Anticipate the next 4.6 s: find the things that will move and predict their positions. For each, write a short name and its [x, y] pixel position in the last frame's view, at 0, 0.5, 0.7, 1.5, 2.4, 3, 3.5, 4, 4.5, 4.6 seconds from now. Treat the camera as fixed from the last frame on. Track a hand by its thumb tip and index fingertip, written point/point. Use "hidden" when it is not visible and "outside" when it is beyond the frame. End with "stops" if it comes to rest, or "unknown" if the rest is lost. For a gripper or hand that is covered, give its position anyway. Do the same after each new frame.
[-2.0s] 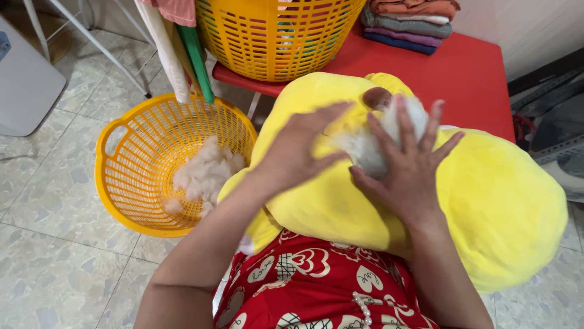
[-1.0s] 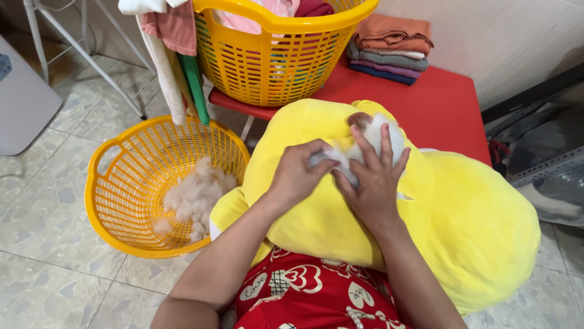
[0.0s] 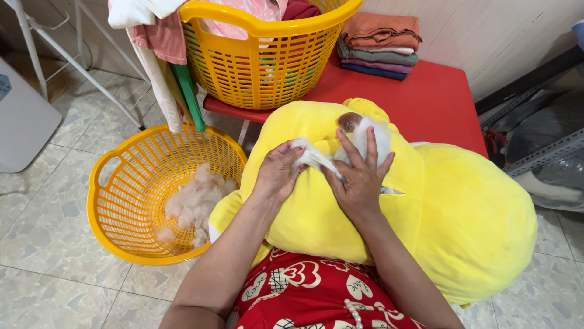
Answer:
large wad of white stuffing: [365, 146] [365, 151] [364, 149] [352, 150] [362, 165] [343, 153] [346, 156] [344, 147] [352, 155] [347, 156]
small tuft of white stuffing: [306, 153] [276, 140] [251, 134] hidden [158, 190] stops
left hand: [299, 147]/[303, 142] [263, 136]/[269, 130] [238, 131]/[246, 125] [174, 179]/[167, 176] [361, 145]/[360, 142] [331, 138]/[332, 132] [326, 144]/[325, 133] [337, 154]/[335, 112] [340, 166]/[344, 153] [335, 151]/[337, 144]
right hand: [325, 169]/[325, 167] [334, 177]/[340, 181] [334, 176]/[342, 180] [331, 174]/[341, 174] [360, 180]/[386, 150] [344, 178]/[352, 156] [353, 174]/[372, 138] [331, 174]/[368, 130] [340, 175]/[377, 136] [333, 170]/[369, 129]

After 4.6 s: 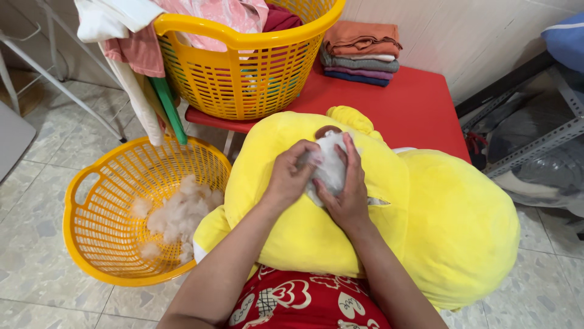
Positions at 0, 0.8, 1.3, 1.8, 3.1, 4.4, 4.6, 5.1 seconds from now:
large wad of white stuffing: [330, 164] [321, 157] [317, 155] [324, 156] [337, 169] [327, 171] [326, 176] [309, 168]
small tuft of white stuffing: hidden hidden [287, 148] [179, 135] hidden hidden hidden hidden
left hand: [318, 160]/[320, 153] [293, 145]/[302, 126] [279, 137]/[284, 138] [161, 136]/[165, 134] [329, 159]/[322, 144] [335, 174]/[329, 148] [324, 174]/[318, 158] [277, 143]/[275, 139]
right hand: [318, 180]/[350, 138] [319, 181]/[333, 143] [317, 183]/[309, 160] [322, 182]/[318, 159] [328, 191]/[356, 156] [317, 183]/[353, 140] [311, 187]/[358, 142] [319, 180]/[336, 141]

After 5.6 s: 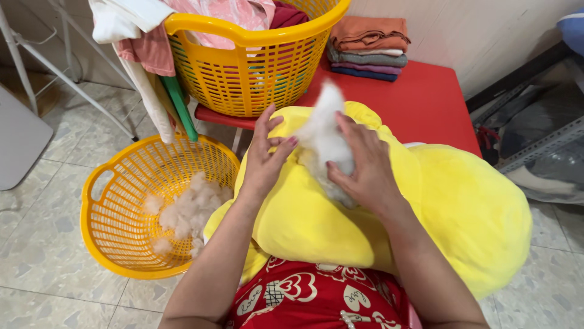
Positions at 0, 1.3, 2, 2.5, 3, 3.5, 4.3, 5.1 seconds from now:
large wad of white stuffing: [328, 146] [327, 164] [356, 170] [344, 155] [348, 161] [327, 160] [321, 156] [327, 158]
small tuft of white stuffing: hidden [287, 140] [240, 130] [183, 166] hidden hidden hidden hidden
small tuft of white stuffing: hidden hidden hidden hidden hidden [292, 146] [182, 148] hidden
left hand: [296, 141]/[272, 107] [284, 139]/[285, 132] [234, 133]/[233, 126] [192, 167]/[171, 166] [341, 162]/[323, 103] [290, 132]/[295, 134] [170, 148]/[173, 144] [295, 130]/[281, 99]
right hand: [330, 169]/[341, 117] [327, 170]/[337, 134] [306, 158]/[303, 152] [304, 154]/[312, 113] [364, 150]/[367, 113] [319, 178]/[342, 122] [321, 176]/[325, 145] [321, 181]/[339, 129]

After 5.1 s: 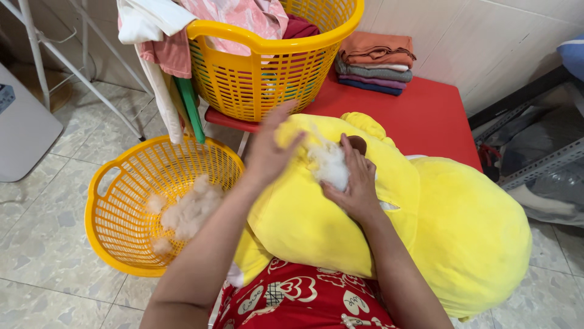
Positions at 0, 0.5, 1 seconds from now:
left hand: [301, 137]/[290, 107] [350, 173]/[337, 152] [310, 139]/[315, 135]
right hand: [324, 187]/[344, 138] [331, 191]/[368, 138] [330, 190]/[341, 147]

